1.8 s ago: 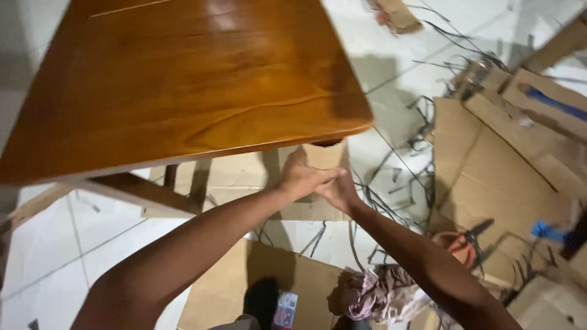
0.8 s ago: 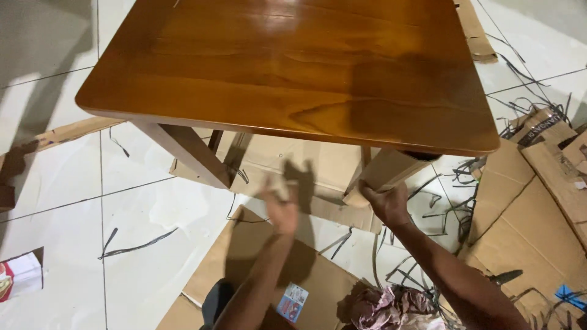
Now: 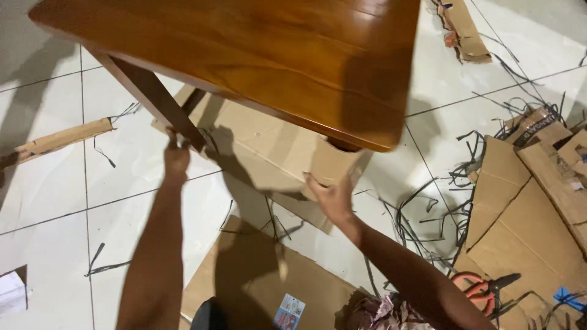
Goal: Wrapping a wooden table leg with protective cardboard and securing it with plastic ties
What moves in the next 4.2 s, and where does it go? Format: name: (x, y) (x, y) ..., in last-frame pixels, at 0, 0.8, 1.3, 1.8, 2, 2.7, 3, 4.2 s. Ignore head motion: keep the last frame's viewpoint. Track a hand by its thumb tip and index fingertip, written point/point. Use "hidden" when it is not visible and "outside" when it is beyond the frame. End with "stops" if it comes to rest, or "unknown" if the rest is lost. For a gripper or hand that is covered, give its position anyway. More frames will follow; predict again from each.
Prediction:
glossy wooden table: (257, 48) (247, 56) stops
folded cardboard sleeve: (332, 169) (315, 158) (319, 162) (321, 157) (323, 158) (315, 157) (305, 150) (324, 157)
large flat cardboard sheet: (261, 151) (271, 144) stops
black plastic tie: hidden hidden (366, 239) (382, 188) (375, 179) hidden hidden hidden
left hand: (190, 140)/(179, 132) (331, 193)/(324, 149) (338, 168)/(325, 140) (346, 171)/(330, 144) (342, 171)/(327, 144) (338, 169)/(323, 145) (312, 169)/(291, 147) (341, 159)/(324, 143)
right hand: (305, 176)/(327, 159) (310, 189)/(317, 178) (361, 247)/(370, 243) (382, 183)/(381, 183) (378, 179)/(377, 173) (414, 248)/(415, 242) (443, 260)/(443, 254) (469, 316)/(463, 314)

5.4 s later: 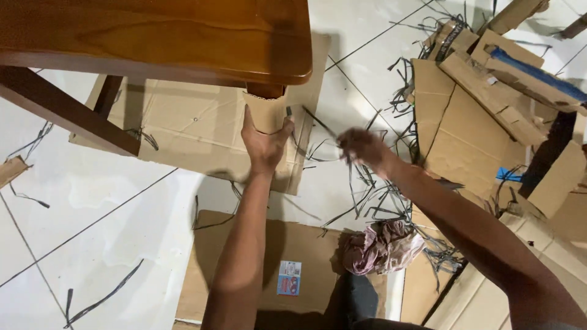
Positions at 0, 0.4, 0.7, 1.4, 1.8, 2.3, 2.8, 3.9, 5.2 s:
black plastic tie: hidden hidden (310, 175) (329, 156) (292, 106) (290, 105) (242, 103) (254, 123) (274, 125)
left hand: (299, 121)/(274, 100) (294, 122)/(263, 99) (289, 122)/(265, 100) (297, 124)/(272, 106) (293, 122)/(272, 105) (286, 124)/(249, 93) (300, 129)/(261, 103) (240, 122)/(256, 135) (283, 136)/(294, 143)
right hand: (348, 145)/(339, 140) (352, 173)/(352, 179) (320, 195)/(314, 187) (324, 159)/(324, 157) (258, 133)/(265, 106) (259, 133)/(259, 111) (265, 126)/(261, 107) (263, 127)/(286, 107) (290, 114)/(284, 125)

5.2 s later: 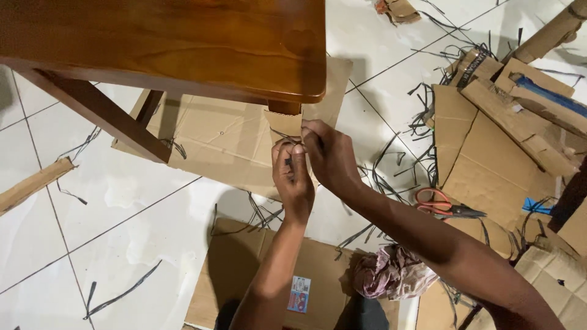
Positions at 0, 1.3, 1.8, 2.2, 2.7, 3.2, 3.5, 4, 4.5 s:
black plastic tie: (290, 138) (297, 142) (290, 135) (291, 144) (293, 140) (294, 146) (294, 150) (293, 153) (298, 151)
left hand: (297, 148)/(307, 155) (313, 146)/(313, 142) (311, 151)/(312, 152) (298, 152)/(299, 156) (304, 153)/(304, 153) (286, 142)/(290, 151) stops
right hand: (305, 129)/(299, 139) (303, 141)/(300, 136) (294, 139)/(298, 141) (298, 136)/(299, 144) (301, 140)/(299, 154) (328, 176)/(325, 190) (335, 199)/(337, 214) (356, 234)/(367, 246) (365, 203)/(365, 217)

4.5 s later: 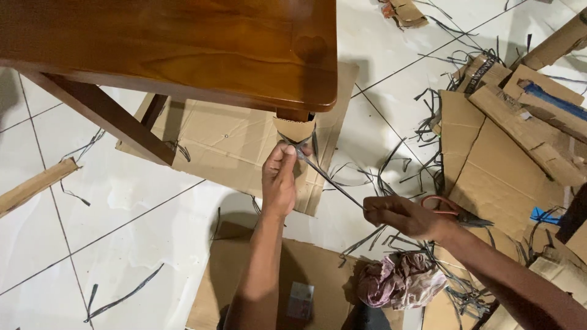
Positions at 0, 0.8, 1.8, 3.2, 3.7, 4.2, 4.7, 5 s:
black plastic tie: (305, 158) (297, 144) (293, 145) (294, 139) (292, 144) (305, 145) (305, 143) (308, 142)
left hand: (294, 147)/(301, 155) (293, 150)/(300, 166) (291, 152)/(287, 153) (278, 149)/(289, 148) (303, 155)/(302, 142) (288, 156)/(295, 166) (296, 162)/(300, 175) (279, 146)/(292, 157)
right hand: (373, 212)/(372, 227) (311, 153)/(305, 141) (308, 147)/(305, 143) (303, 145)/(308, 151) (309, 148)/(311, 159) (326, 126)/(325, 112) (308, 90)/(310, 87) (300, 87)/(301, 83)

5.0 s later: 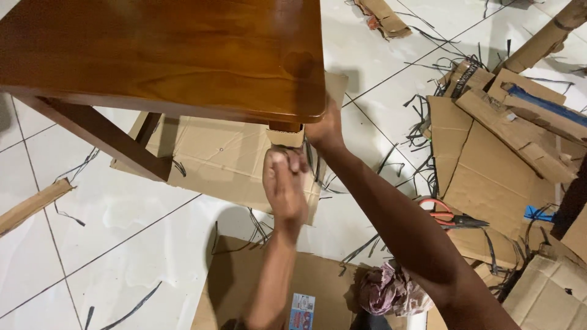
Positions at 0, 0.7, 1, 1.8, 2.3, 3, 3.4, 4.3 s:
black plastic tie: (304, 150) (298, 151) (304, 146) (304, 144) (305, 149) (325, 155) (317, 143) (308, 138)
left hand: (275, 155)/(288, 166) (272, 158)/(284, 172) (271, 155)/(286, 167) (293, 138)/(303, 158) (287, 142)/(293, 166) (330, 151)/(324, 159) (297, 157)/(306, 145) (306, 146)/(297, 150)
right hand: (293, 98)/(293, 95) (314, 110)/(318, 116) (312, 118)/(310, 132) (301, 112)/(313, 97) (310, 143)/(304, 143) (306, 152)/(307, 153) (313, 147)/(307, 145) (311, 141)/(311, 140)

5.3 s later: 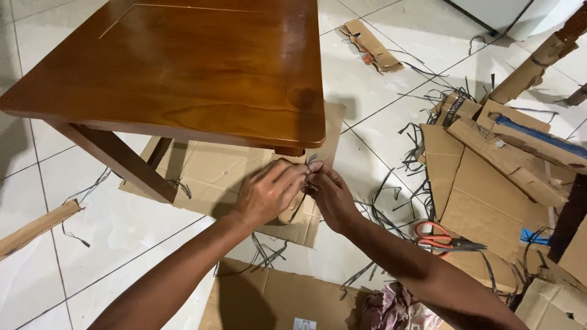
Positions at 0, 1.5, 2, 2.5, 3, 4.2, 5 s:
black plastic tie: (308, 169) (307, 178) (303, 174) (302, 173) (304, 173) (293, 174) (281, 168)
left hand: (302, 174)/(304, 173) (292, 184)/(291, 181) (307, 177)/(315, 178) (308, 175)/(317, 178) (305, 184)/(311, 189) (301, 210)/(303, 225) (371, 259)/(365, 270)
right hand: (310, 175)/(308, 171) (308, 199)/(307, 196) (305, 211)/(304, 210) (303, 223)/(301, 222) (304, 221)/(301, 219) (394, 208)/(396, 205) (421, 265)/(418, 257)

